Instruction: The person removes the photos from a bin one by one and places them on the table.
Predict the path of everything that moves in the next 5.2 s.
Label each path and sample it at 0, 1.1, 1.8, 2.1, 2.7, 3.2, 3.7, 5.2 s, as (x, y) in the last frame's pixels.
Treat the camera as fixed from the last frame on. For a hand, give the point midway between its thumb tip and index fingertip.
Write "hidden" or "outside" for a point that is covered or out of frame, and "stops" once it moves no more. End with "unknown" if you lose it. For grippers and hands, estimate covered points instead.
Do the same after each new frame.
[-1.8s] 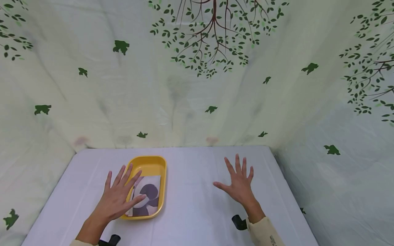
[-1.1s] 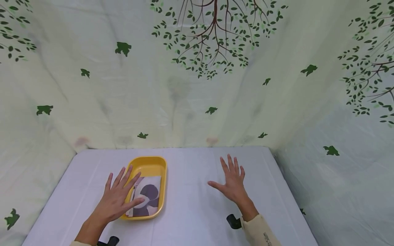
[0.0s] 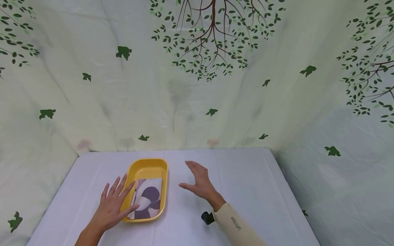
panda photo: (147, 199) (147, 199) (147, 199) (147, 199) (145, 199) (144, 200) (143, 200) (169, 173)
left hand: (132, 192) (123, 200) stops
right hand: (177, 173) (148, 181) (138, 178) (136, 179) (139, 185) (137, 185) (136, 185) (172, 156)

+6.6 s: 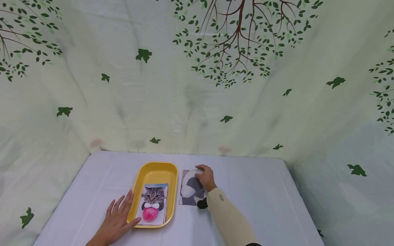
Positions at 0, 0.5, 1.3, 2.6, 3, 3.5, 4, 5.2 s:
photo of a cat with a pink bubble: (153, 204) (153, 204) (153, 204) (152, 206) (150, 206) (151, 208) (150, 206) (184, 179)
right hand: (190, 171) (174, 168) (145, 187) (144, 192) (142, 190) (142, 193) (143, 188) (186, 163)

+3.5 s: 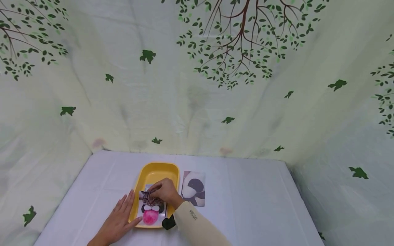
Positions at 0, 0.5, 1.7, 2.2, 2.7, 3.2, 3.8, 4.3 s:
photo of a cat with a pink bubble: (152, 208) (152, 206) (186, 180) (217, 185) (218, 189) stops
right hand: (144, 193) (145, 188) (188, 163) (212, 169) (212, 175) (212, 172) (179, 175) (152, 184)

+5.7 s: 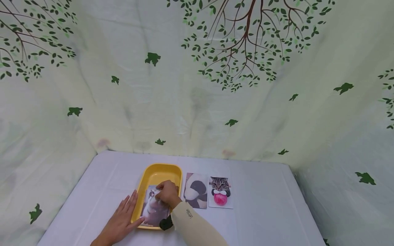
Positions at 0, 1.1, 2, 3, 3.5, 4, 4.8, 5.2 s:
white hamster photo: (156, 206) (156, 206) (155, 207) (189, 181) (231, 180) (248, 190) (246, 193) (247, 194)
right hand: (150, 192) (147, 193) (148, 192) (188, 164) (226, 165) (239, 175) (236, 176) (197, 172)

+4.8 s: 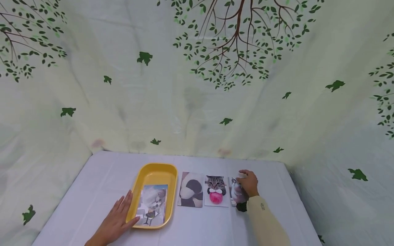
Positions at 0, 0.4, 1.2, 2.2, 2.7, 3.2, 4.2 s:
pale photo of a figure on a chair: (151, 206) (151, 206) (151, 206) (150, 206) (148, 208) (148, 207) (188, 181)
right hand: (232, 174) (192, 171) (146, 187) (146, 192) (142, 195) (142, 192) (188, 164)

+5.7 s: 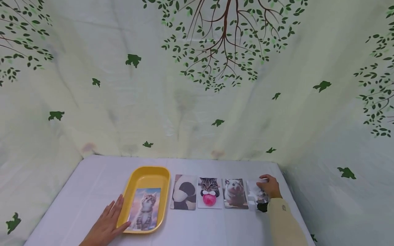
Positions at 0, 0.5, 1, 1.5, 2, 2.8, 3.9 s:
right hand: (253, 181) (250, 176) (218, 174) (177, 180) (150, 187) (138, 188) (139, 189)

